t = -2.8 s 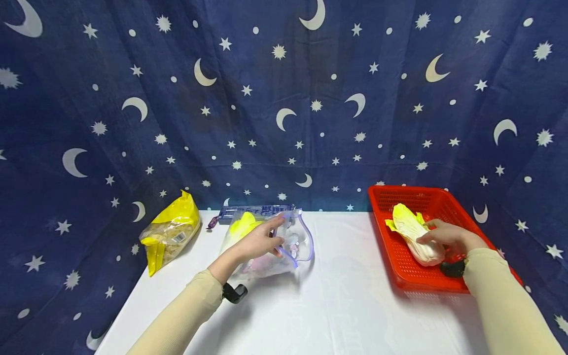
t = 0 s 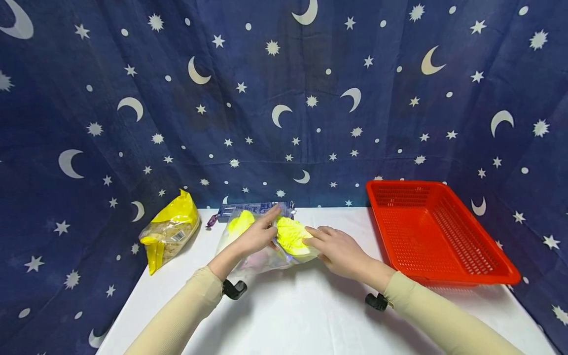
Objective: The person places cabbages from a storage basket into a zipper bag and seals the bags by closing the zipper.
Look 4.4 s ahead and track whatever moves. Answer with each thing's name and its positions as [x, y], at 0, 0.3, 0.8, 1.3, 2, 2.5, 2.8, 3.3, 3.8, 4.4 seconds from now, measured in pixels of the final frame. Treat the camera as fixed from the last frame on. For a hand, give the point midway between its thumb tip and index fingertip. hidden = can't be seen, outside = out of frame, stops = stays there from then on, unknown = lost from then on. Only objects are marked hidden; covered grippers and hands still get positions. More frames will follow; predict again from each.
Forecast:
napa cabbage: [296, 239] [297, 239] [296, 237] [298, 238] [301, 238] [300, 251] [302, 249] [300, 240] [296, 235] [291, 230]
left hand: [281, 220] [282, 221] [280, 219] [284, 221] [290, 226] [288, 225] [287, 229] [288, 234] stops
right hand: [314, 251] [316, 247] [317, 247] [315, 248] [303, 233] [304, 248] [308, 247] [312, 238] [307, 231] [303, 229]

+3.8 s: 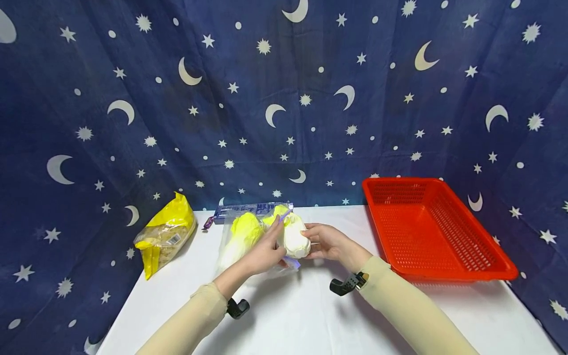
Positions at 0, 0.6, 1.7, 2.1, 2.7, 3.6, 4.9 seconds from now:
napa cabbage: [292, 235] [287, 230] [287, 235] [286, 236] [284, 233] [280, 229] [279, 220]
clear zipper bag with purple seal: [257, 243] [255, 243] [258, 244] [258, 244] [259, 243] [258, 242] [267, 237]
napa cabbage: [240, 239] [240, 239] [240, 239] [240, 239] [240, 239] [237, 239] [245, 261]
left hand: [286, 234] [286, 234] [285, 231] [283, 229] [279, 226] [271, 222] [259, 214]
right hand: [304, 231] [299, 229] [295, 240] [295, 239] [299, 231] [299, 234] [305, 213]

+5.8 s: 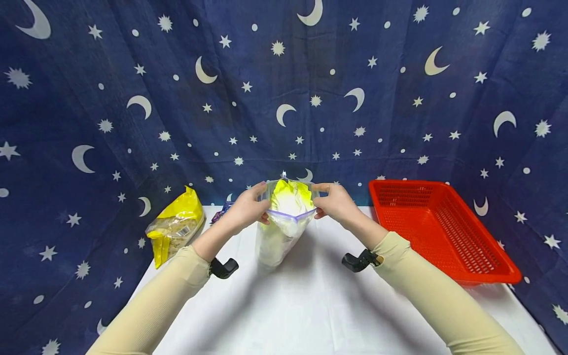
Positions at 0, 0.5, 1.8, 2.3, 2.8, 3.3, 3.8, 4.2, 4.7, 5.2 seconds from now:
napa cabbage: [289, 205] [293, 201] [299, 209] [299, 213] [297, 214] [297, 215] [296, 216] [295, 217] [292, 224] [289, 224]
clear zipper bag with purple seal: [284, 223] [289, 221] [298, 217] [298, 219] [296, 219] [295, 219] [297, 219] [297, 219] [295, 224] [292, 225]
napa cabbage: [273, 246] [282, 245] [299, 246] [300, 249] [299, 250] [299, 250] [300, 250] [300, 250] [297, 255] [288, 255]
left hand: [270, 194] [273, 187] [279, 181] [283, 184] [283, 183] [279, 178] [272, 176] [275, 167] [271, 171] [259, 183]
right hand: [316, 196] [320, 189] [320, 179] [316, 181] [310, 180] [313, 196] [308, 205] [312, 211] [319, 209] [329, 199]

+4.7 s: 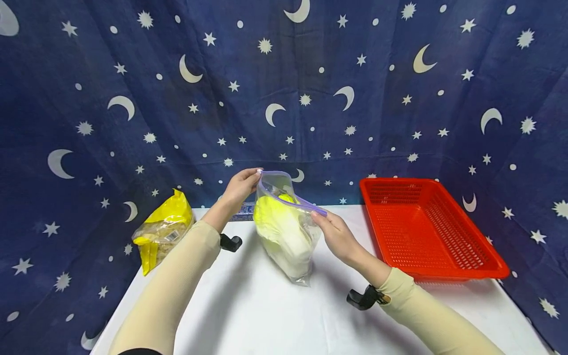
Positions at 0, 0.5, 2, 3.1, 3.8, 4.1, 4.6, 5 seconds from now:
napa cabbage: [283, 226] [280, 226] [298, 227] [295, 229] [296, 228] [294, 228] [292, 230] [290, 231]
left hand: [261, 172] [249, 185] [245, 196] [250, 200] [264, 195] [264, 195] [258, 196] [255, 196]
right hand: [310, 211] [320, 200] [339, 183] [340, 171] [274, 182] [266, 188] [263, 192] [260, 195]

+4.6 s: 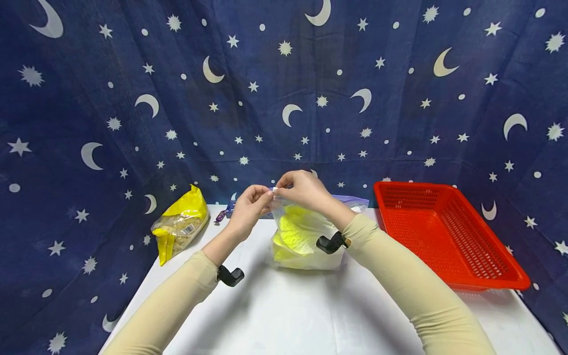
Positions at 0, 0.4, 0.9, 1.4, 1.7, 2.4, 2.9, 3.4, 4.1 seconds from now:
left hand: [273, 194] [270, 194] [266, 193] [263, 193] [264, 194] [266, 196] [264, 197] stops
right hand: [278, 190] [276, 193] [272, 194] [273, 195] [276, 197] [273, 198] [275, 199] [279, 199] [287, 200]

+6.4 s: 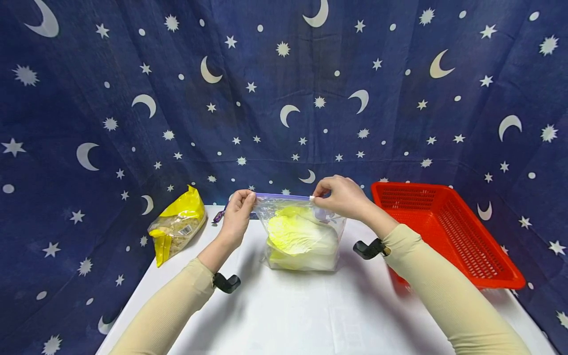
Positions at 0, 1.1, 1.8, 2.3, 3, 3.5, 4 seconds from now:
right hand: [316, 201] [336, 202] [343, 203] [352, 204] [353, 203] [349, 198] [348, 192]

